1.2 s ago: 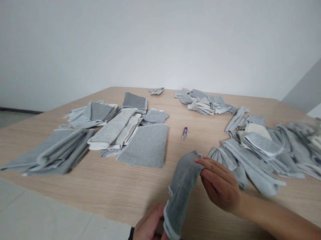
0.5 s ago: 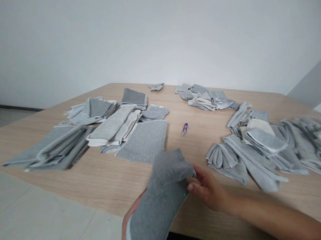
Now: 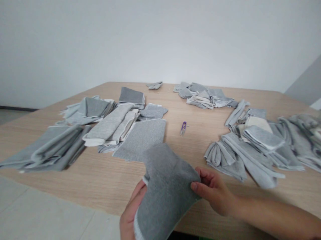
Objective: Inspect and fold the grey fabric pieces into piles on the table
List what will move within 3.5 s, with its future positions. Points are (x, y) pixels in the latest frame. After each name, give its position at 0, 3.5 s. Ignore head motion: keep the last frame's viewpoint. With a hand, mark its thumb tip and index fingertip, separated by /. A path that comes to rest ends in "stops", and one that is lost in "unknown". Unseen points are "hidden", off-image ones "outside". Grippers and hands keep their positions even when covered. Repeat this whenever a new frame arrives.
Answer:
dark grey fabric piece with white edging: (166, 192) (170, 211)
left hand: (146, 199)/(150, 183) outside/(161, 218)
right hand: (192, 185)/(192, 188) outside/(172, 235)

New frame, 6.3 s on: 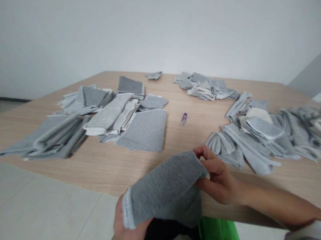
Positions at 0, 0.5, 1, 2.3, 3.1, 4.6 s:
dark grey fabric piece with white edging: (166, 189) (167, 194) (170, 187) (174, 186) (171, 184) (178, 191)
right hand: (194, 180)/(193, 185) (191, 203)/(192, 198) (189, 186)/(188, 188) (186, 188)/(179, 184) unknown

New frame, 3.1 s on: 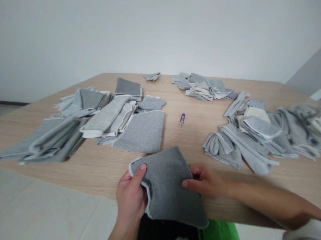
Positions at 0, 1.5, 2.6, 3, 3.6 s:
dark grey fabric piece with white edging: (169, 187) (175, 194) (187, 186) (191, 184) (191, 184)
left hand: (148, 164)/(146, 164) (153, 177)/(153, 177) (175, 182)/(177, 172) (184, 190)/(185, 181) (179, 185)/(179, 174)

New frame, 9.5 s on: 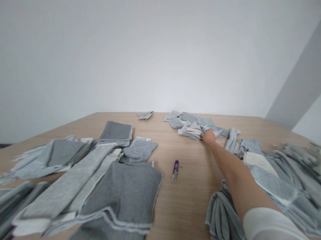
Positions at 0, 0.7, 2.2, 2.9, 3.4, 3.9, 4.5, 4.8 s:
light grey fabric piece: (200, 130) (198, 130) hidden hidden hidden outside outside outside

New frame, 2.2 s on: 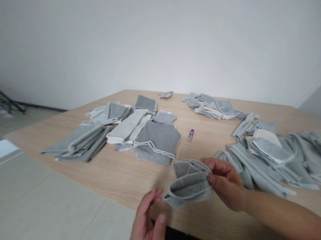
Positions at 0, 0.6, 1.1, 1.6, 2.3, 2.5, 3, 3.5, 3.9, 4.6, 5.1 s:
light grey fabric piece: (190, 183) (168, 191) (187, 205) (188, 194) (186, 195) (185, 197) (190, 196) (186, 194) (188, 187) (162, 173) (164, 169)
left hand: (159, 214)/(151, 195) (156, 203)/(155, 190) (170, 185)/(171, 178) (166, 188)/(170, 177) (165, 180)/(166, 181) (168, 181)/(170, 181) (167, 196)/(175, 187) (171, 192)/(160, 173) (177, 193)/(180, 181) (115, 180)/(117, 175) (138, 174)/(125, 170)
right hand: (209, 180)/(209, 185) (194, 193)/(191, 187) (189, 184)/(190, 193) unknown

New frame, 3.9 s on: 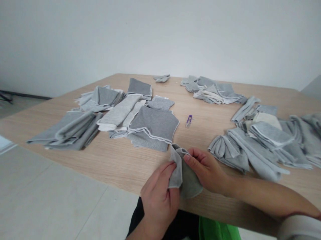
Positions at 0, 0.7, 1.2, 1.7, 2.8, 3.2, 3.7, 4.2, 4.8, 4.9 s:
light grey fabric piece: (185, 172) (157, 159) (159, 155) (162, 161) (150, 160) (149, 163) (164, 166) (166, 172) (182, 173) (184, 174)
left hand: (173, 178)/(177, 166) (106, 167)/(107, 163) (132, 161)/(119, 157) (157, 164)/(159, 158) (112, 158)/(115, 160) (106, 157)/(107, 160) (113, 156)/(111, 158) (131, 155)/(134, 161) (174, 170)/(178, 180) (177, 173)/(179, 171)
right hand: (183, 156)/(186, 166) (199, 136)/(198, 143) (197, 133)/(198, 139) (191, 171)/(187, 171) (194, 145)/(193, 143) (201, 136)/(203, 139) (197, 131)/(204, 137) (192, 143)/(194, 148) (179, 165)/(185, 169) (179, 170)/(183, 174)

